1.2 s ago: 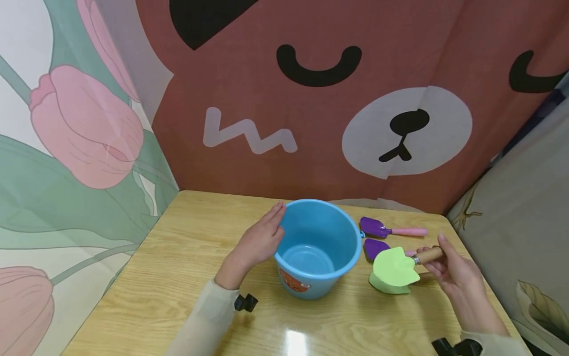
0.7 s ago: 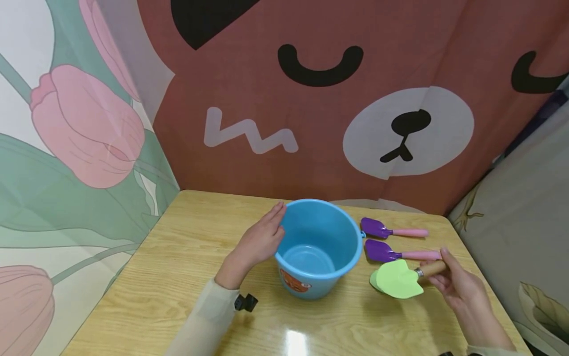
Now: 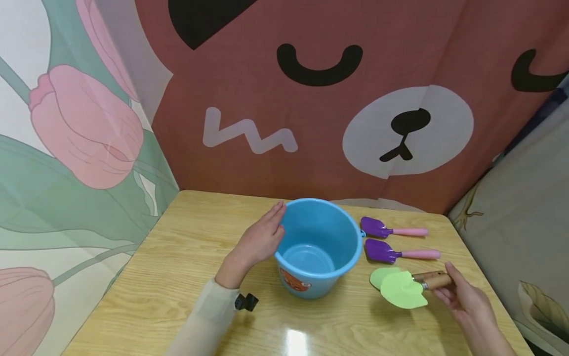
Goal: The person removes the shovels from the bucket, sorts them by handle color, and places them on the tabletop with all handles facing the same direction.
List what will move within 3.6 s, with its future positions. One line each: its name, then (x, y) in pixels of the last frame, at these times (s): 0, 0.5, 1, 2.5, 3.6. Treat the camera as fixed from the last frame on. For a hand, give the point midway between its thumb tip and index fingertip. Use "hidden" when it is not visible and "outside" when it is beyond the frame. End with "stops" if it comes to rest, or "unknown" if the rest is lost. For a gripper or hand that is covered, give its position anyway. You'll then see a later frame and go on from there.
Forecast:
large green shovel with wooden handle: (413, 288) (416, 299) (412, 308) (414, 313) (417, 314)
right hand: (446, 268) (448, 279) (444, 285) (449, 292) (458, 304)

